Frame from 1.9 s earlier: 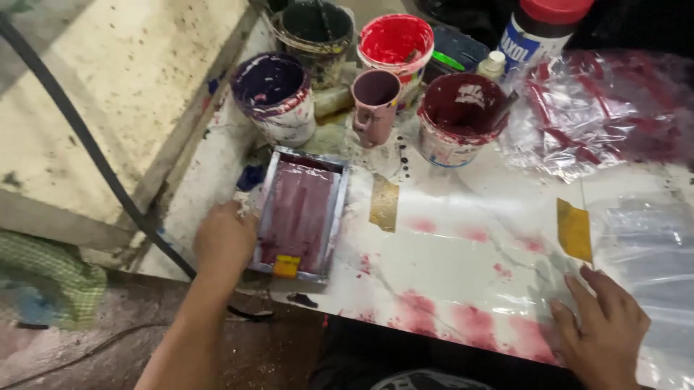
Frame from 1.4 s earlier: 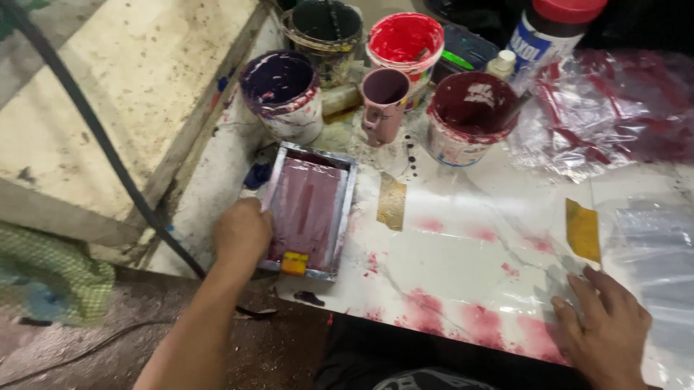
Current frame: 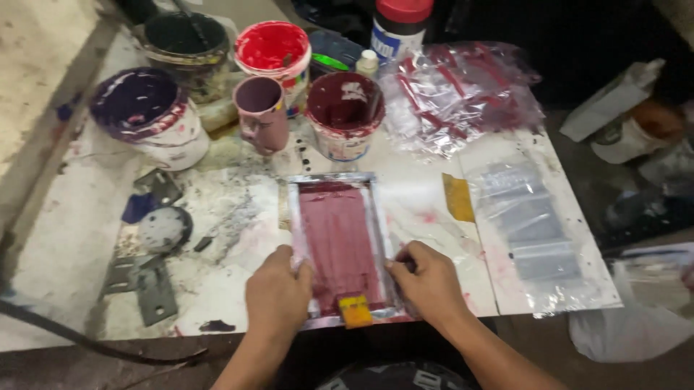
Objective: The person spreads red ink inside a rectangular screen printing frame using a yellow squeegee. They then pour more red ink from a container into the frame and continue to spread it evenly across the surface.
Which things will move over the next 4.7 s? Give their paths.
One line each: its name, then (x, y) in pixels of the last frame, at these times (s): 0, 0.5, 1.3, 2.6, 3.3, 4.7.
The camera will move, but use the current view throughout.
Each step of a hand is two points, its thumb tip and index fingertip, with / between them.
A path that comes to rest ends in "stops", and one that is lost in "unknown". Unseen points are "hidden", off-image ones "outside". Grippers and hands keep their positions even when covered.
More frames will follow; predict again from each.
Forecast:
rectangular screen printing frame: (339, 248) (430, 245) (436, 248) (401, 243) (438, 245) (423, 252)
left hand: (305, 263)/(293, 264) (395, 252)/(386, 255) (403, 259)/(392, 261) (373, 259)/(356, 252) (404, 258)/(393, 255) (392, 266)/(377, 260)
right hand: (389, 263)/(399, 268) (491, 273)/(481, 265) (501, 285)/(495, 272) (492, 291)/(486, 276) (505, 297)/(496, 285) (506, 306)/(501, 296)

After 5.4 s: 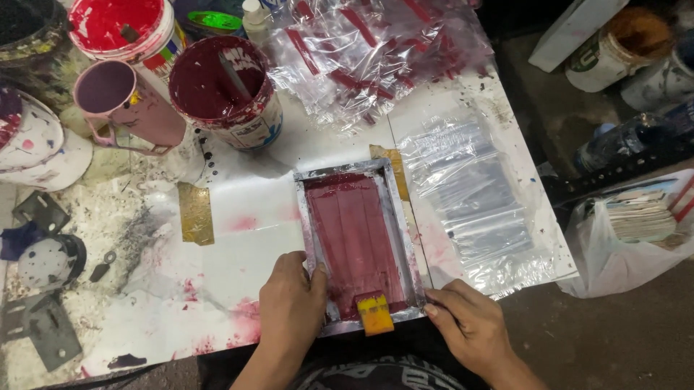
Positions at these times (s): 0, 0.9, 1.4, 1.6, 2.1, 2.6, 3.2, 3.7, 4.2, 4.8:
left hand: (320, 267)/(307, 258) (321, 268)/(308, 258) (321, 268)/(310, 261) (321, 268)/(309, 260) (321, 269)/(309, 260) (320, 268)/(310, 262) (321, 268)/(310, 260) (321, 269)/(309, 261) (326, 270)/(312, 271) (243, 268)/(222, 246)
right hand: (429, 306)/(426, 291) (430, 306)/(427, 291) (429, 306)/(426, 292) (428, 306)/(426, 291) (429, 305)/(426, 292) (429, 304)/(426, 293) (428, 305)/(426, 293) (428, 305)/(426, 293) (422, 304)/(422, 276) (414, 292)/(414, 283)

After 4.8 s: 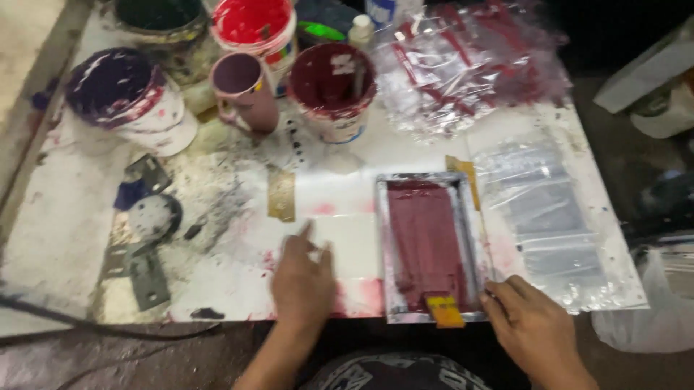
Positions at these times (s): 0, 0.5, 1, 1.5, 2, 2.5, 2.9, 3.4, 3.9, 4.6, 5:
yellow squeegee: (445, 311) (445, 311) (445, 311) (445, 311) (445, 311) (439, 306) (441, 294) (444, 280) (443, 194) (436, 197) (434, 197)
left hand: (326, 247)/(310, 225) (284, 286)/(288, 265) (384, 289)/(380, 255) (411, 295)/(391, 265) (403, 287)/(394, 254) (412, 317)/(393, 253) (421, 324)/(394, 261) stops
right hand: (487, 293)/(485, 286) (484, 290)/(489, 291) (484, 289)/(487, 293) (486, 290)/(486, 293) (488, 291)/(487, 288) (440, 319)/(437, 303) (450, 299)/(454, 306) (436, 279)/(447, 293) (436, 198)/(436, 187) (432, 199)/(430, 185) (431, 205)/(427, 179)

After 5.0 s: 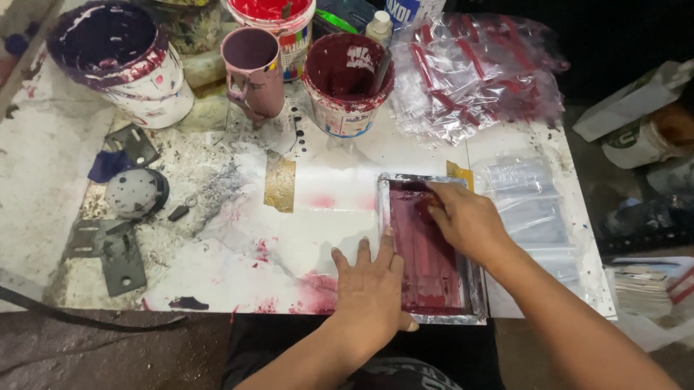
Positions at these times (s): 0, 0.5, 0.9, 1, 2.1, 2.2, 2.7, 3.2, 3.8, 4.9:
yellow squeegee: (434, 202) (422, 198) (412, 195) (413, 203) (433, 203) (427, 209) (424, 207) (426, 203) (434, 279) (426, 191)
right hand: (433, 208)/(430, 183) (416, 193)/(421, 191) (419, 198)/(410, 191) (427, 206)/(410, 201) (436, 206)/(430, 201) (432, 211)/(432, 203) (426, 207)/(433, 205) (427, 202)/(431, 206) (440, 280)/(437, 278) (433, 192)/(429, 185)

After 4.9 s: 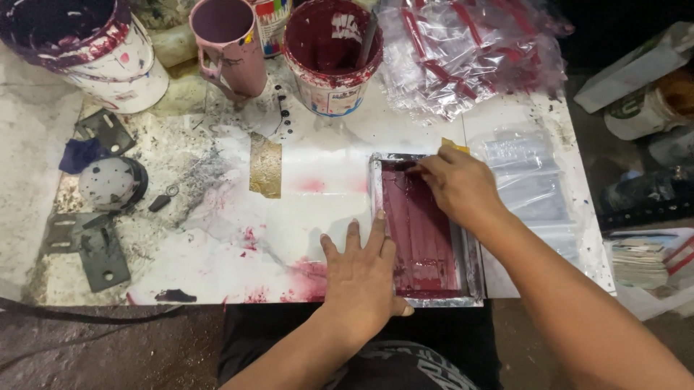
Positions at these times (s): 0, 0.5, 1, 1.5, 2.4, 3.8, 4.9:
yellow squeegee: (420, 170) (426, 275) (440, 188) (428, 178) (423, 268) (433, 177) (434, 273)
right hand: (426, 171)/(422, 164) (443, 282)/(425, 273) (443, 188)/(439, 170) (429, 180)/(428, 176) (437, 276)/(423, 265) (433, 177)/(436, 178) (431, 279)/(444, 286)

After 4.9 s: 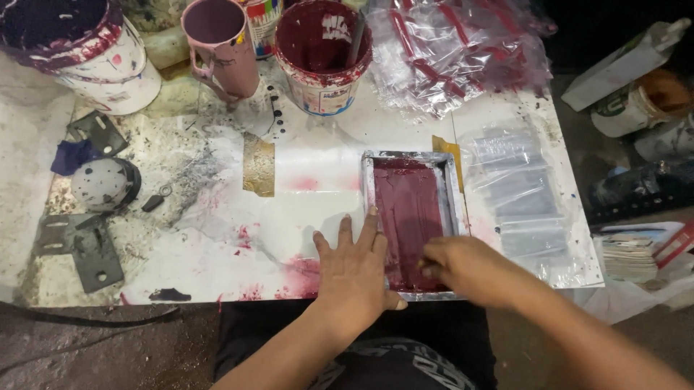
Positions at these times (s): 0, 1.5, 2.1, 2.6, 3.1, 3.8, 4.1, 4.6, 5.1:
yellow squeegee: (427, 268) (411, 177) (418, 173) (408, 176) (417, 277) (425, 291) stops
left hand: (404, 305)/(380, 241) (406, 305)/(380, 238) (406, 304)/(380, 239) (406, 306)/(382, 239) (406, 304)/(379, 240) (397, 260)/(377, 223) (381, 223)/(359, 215) (381, 229)/(364, 227) (374, 228)/(362, 226)
right hand: (424, 272)/(437, 280) (416, 178)/(414, 174) (426, 175)/(421, 169) (416, 175)/(409, 178) (421, 290)/(413, 280) (476, 219)/(474, 230) (471, 220)/(474, 230) (473, 225)/(473, 231) (472, 228)/(472, 231)

